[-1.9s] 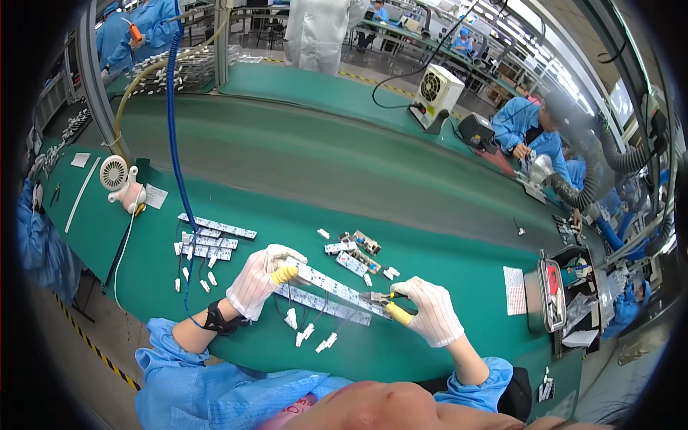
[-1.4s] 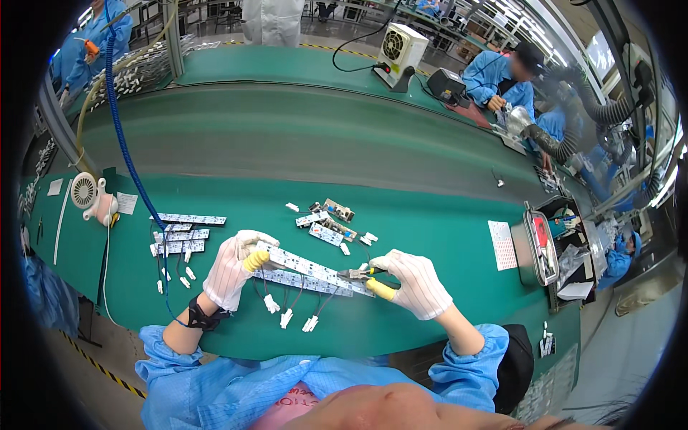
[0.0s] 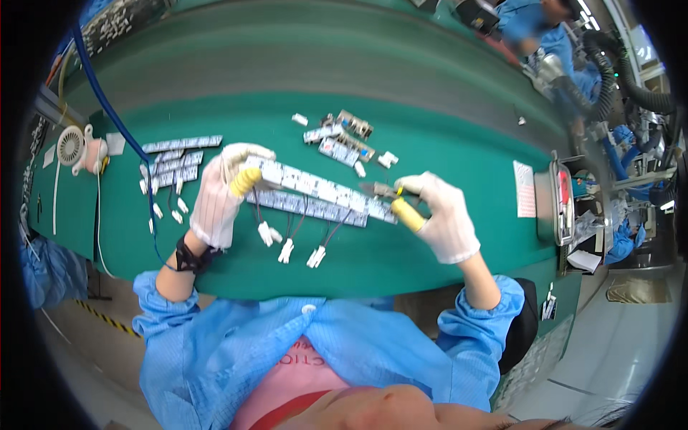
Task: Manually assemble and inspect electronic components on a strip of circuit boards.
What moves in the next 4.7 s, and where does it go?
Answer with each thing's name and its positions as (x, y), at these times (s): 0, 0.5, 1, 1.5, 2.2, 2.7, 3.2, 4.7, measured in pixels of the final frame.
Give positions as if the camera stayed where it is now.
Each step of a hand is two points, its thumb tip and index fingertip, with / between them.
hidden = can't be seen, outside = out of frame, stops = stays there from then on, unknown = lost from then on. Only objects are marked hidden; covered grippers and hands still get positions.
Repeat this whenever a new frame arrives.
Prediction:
long white LED circuit board strip with wired connectors: (320, 189) (320, 189) (325, 190) (326, 192) (325, 194) (319, 178) (278, 61) (299, 85)
cutting pliers with black and yellow handles: (394, 196) (390, 195) (385, 193) (426, 161) (446, 157) (459, 166) stops
left hand: (259, 166)/(266, 157) (262, 165)/(266, 157) (261, 168)/(273, 162) (258, 165)/(266, 160) (252, 165)/(264, 155) (237, 152)/(251, 143) (217, 110)/(240, 94) (243, 121)/(267, 116)
right hand: (399, 205)/(402, 187) (395, 205)/(397, 184) (388, 204)/(390, 183) (421, 171)/(424, 154) (447, 158)/(435, 155) (456, 166)/(470, 164) (462, 162)/(470, 160) (461, 169)/(468, 163)

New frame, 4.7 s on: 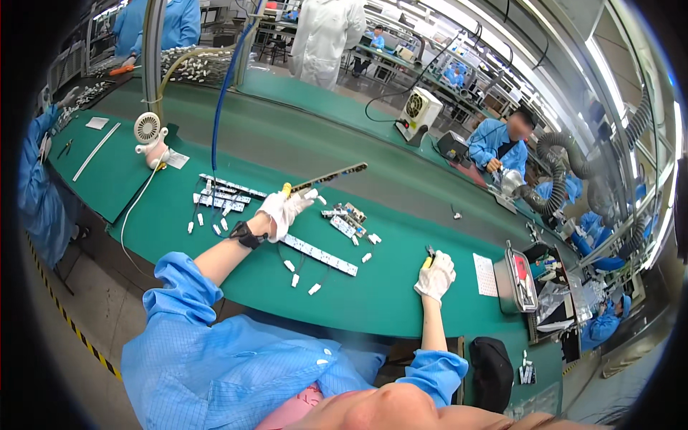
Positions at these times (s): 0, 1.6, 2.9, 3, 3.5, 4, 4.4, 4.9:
long white LED circuit board strip with wired connectors: (327, 177) (333, 214) (328, 245) (328, 245) (328, 245) (333, 247) (331, 252) (339, 257)
left hand: (284, 190)/(302, 192) (287, 189)/(301, 199) (259, 340)/(272, 355) (241, 320)/(256, 340) (260, 257)/(279, 247) (306, 240)/(309, 227) (297, 251)/(303, 241) (306, 254)/(311, 241)
right hand: (430, 259)/(435, 254) (334, 273)/(322, 276) (400, 392)/(387, 376) (402, 372)/(394, 367) (416, 292)/(399, 274) (373, 228)/(371, 216) (357, 227)/(360, 199) (360, 229)/(345, 218)

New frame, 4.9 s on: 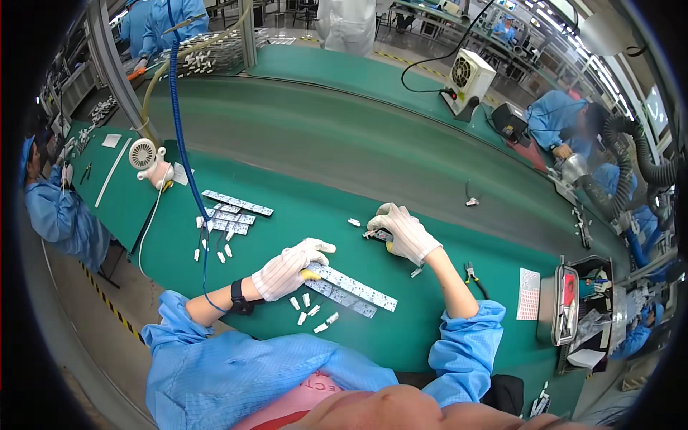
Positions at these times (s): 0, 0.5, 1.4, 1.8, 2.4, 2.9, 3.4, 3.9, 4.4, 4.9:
long white LED circuit board strip with wired connectors: (353, 287) (346, 276) (346, 281) (345, 305) (314, 303) (295, 333) (351, 304) (361, 296) (360, 290) (361, 281)
left hand: (317, 278)/(322, 266) (316, 274)/(323, 264) (305, 289)/(302, 248) (292, 298)/(300, 285) (259, 288)/(263, 271) (245, 318)/(237, 305) (300, 301)/(310, 276) (308, 300)/(308, 273) (302, 289)/(305, 267) (304, 281)/(307, 258)
right hand: (387, 240)/(369, 228) (376, 262)/(368, 229) (405, 284)/(401, 272) (406, 318)/(405, 303) (364, 325)/(364, 306) (359, 340)/(353, 329) (410, 320)/(409, 304) (416, 300)/(412, 287) (427, 302)/(421, 282) (424, 289)/(423, 272)

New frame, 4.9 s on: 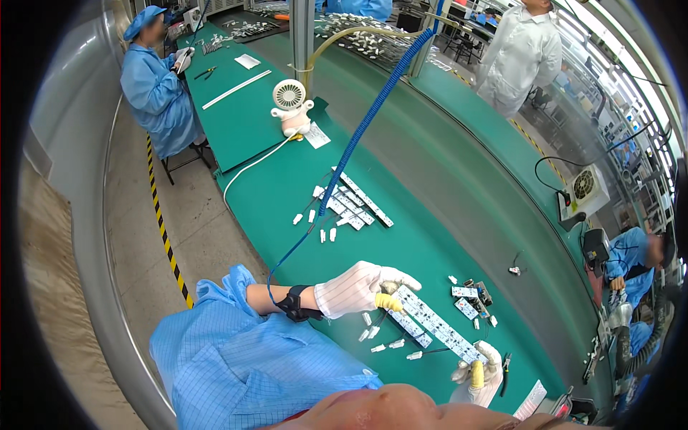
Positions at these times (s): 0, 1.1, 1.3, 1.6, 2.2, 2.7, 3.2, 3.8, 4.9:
long white LED circuit board strip with wired connectors: (439, 328) (437, 326) (438, 329) (428, 327) (431, 324) (428, 326) (428, 326) (434, 324) (435, 309)
left hand: (403, 306)/(413, 286) (403, 305)/(413, 290) (399, 304)/(415, 293) (381, 298)/(400, 290) (398, 303)/(406, 283) (394, 308)/(396, 289) (395, 311)/(397, 288) (400, 302)/(401, 283) (401, 281)/(403, 258)
right hand: (477, 359)/(481, 344) (473, 355)/(480, 340) (472, 358)/(479, 343) (467, 354)/(468, 342) stops

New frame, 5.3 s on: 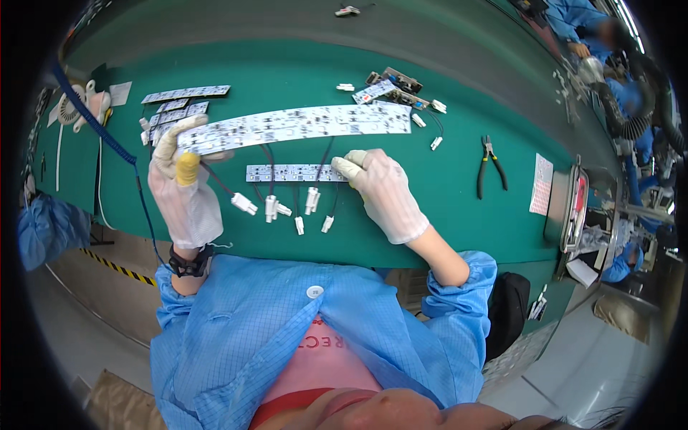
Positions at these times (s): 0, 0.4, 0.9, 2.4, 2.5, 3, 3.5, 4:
long white LED circuit board strip with wired connectors: (301, 123) (314, 132) (344, 163) (340, 167) (339, 167) (338, 169) (353, 163) (354, 165)
left hand: (188, 149)/(195, 116) (197, 147)/(218, 115) (261, 177)/(252, 134) (258, 192)/(263, 139) (258, 190)/(262, 140) (258, 185)/(257, 138) (281, 197)/(276, 147) (290, 202)/(279, 154)
right hand: (363, 179)/(341, 159) (380, 194)/(371, 168) (439, 172)/(427, 148) (440, 169)/(432, 147) (441, 171)/(430, 148) (440, 174)/(428, 150) (457, 166)/(438, 141) (458, 159)/(437, 143)

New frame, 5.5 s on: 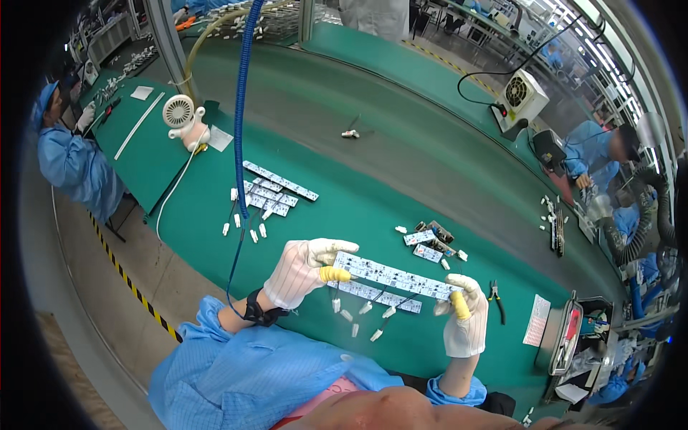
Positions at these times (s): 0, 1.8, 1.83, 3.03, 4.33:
long white LED circuit board strip with wired connectors: (394, 277) (396, 277) (396, 277) (392, 277) (361, 260)
left hand: (351, 278)/(351, 252) (352, 280)/(348, 254) (352, 281)/(347, 254) (349, 277)/(344, 252) (309, 220)/(307, 220)
right hand: (456, 288)/(451, 278) (457, 286)/(450, 276) (457, 286)/(450, 277) (453, 289)/(447, 278) (529, 220)/(545, 206)

